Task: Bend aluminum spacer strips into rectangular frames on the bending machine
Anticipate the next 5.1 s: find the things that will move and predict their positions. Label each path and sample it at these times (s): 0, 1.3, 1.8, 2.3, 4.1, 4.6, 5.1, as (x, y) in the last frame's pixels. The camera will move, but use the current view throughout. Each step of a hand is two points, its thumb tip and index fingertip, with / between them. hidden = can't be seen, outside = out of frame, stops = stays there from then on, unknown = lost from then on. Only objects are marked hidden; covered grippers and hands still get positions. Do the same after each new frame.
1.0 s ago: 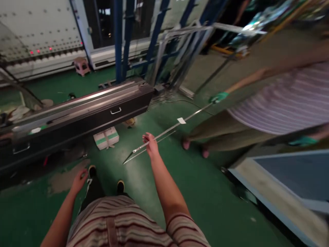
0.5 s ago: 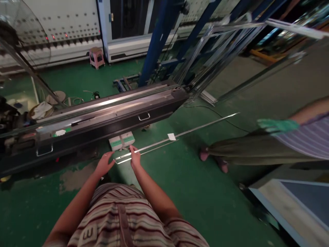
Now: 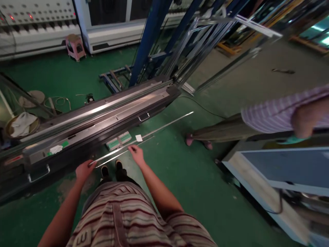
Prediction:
rectangular aluminum spacer frame: (144, 137) (145, 139) (142, 143) (152, 123) (118, 98) (92, 111) (91, 115)
small white paper label: (139, 138) (64, 146) (58, 143) stops
left hand: (96, 162)/(94, 162) (96, 171)/(94, 173) (97, 170)/(96, 172) (102, 156)/(103, 159) unknown
right hand: (128, 148)/(128, 149) (63, 145)/(61, 143) (68, 139)/(66, 127) (146, 142)/(147, 136) (78, 124)/(82, 120) (115, 107)/(123, 104) (112, 110)/(121, 106)

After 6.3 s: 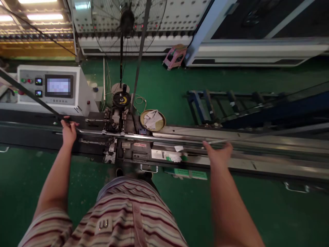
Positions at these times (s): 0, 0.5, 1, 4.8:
rectangular aluminum spacer frame: (149, 138) (114, 135) hidden (175, 136)
right hand: (203, 141)/(222, 144) (179, 131)/(178, 132) unknown

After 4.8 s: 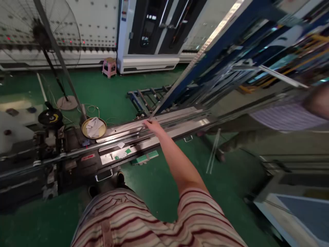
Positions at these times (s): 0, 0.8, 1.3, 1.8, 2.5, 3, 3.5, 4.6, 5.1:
rectangular aluminum spacer frame: (113, 139) (35, 171) outside outside (143, 123) (166, 126) (134, 139) (83, 151) (32, 172)
right hand: (144, 120)/(143, 124) (87, 146)/(87, 150) (31, 162)/(31, 168) (35, 152)/(31, 158) (208, 84)/(211, 74) unknown

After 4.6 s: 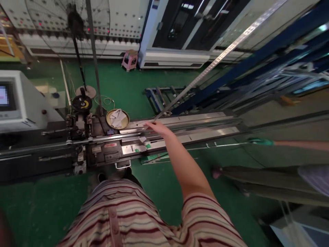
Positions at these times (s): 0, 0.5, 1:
rectangular aluminum spacer frame: (108, 137) (65, 149) (11, 160)
right hand: (146, 123)/(144, 126) (109, 134)/(107, 136) (65, 142)/(64, 145)

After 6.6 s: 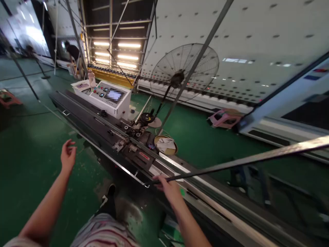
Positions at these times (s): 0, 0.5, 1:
rectangular aluminum spacer frame: (118, 165) (122, 135) (86, 176)
left hand: (77, 148)/(71, 141) outside/(36, 117) (33, 157)/(34, 147)
right hand: (158, 176)/(154, 178) (155, 227)/(156, 233) unknown

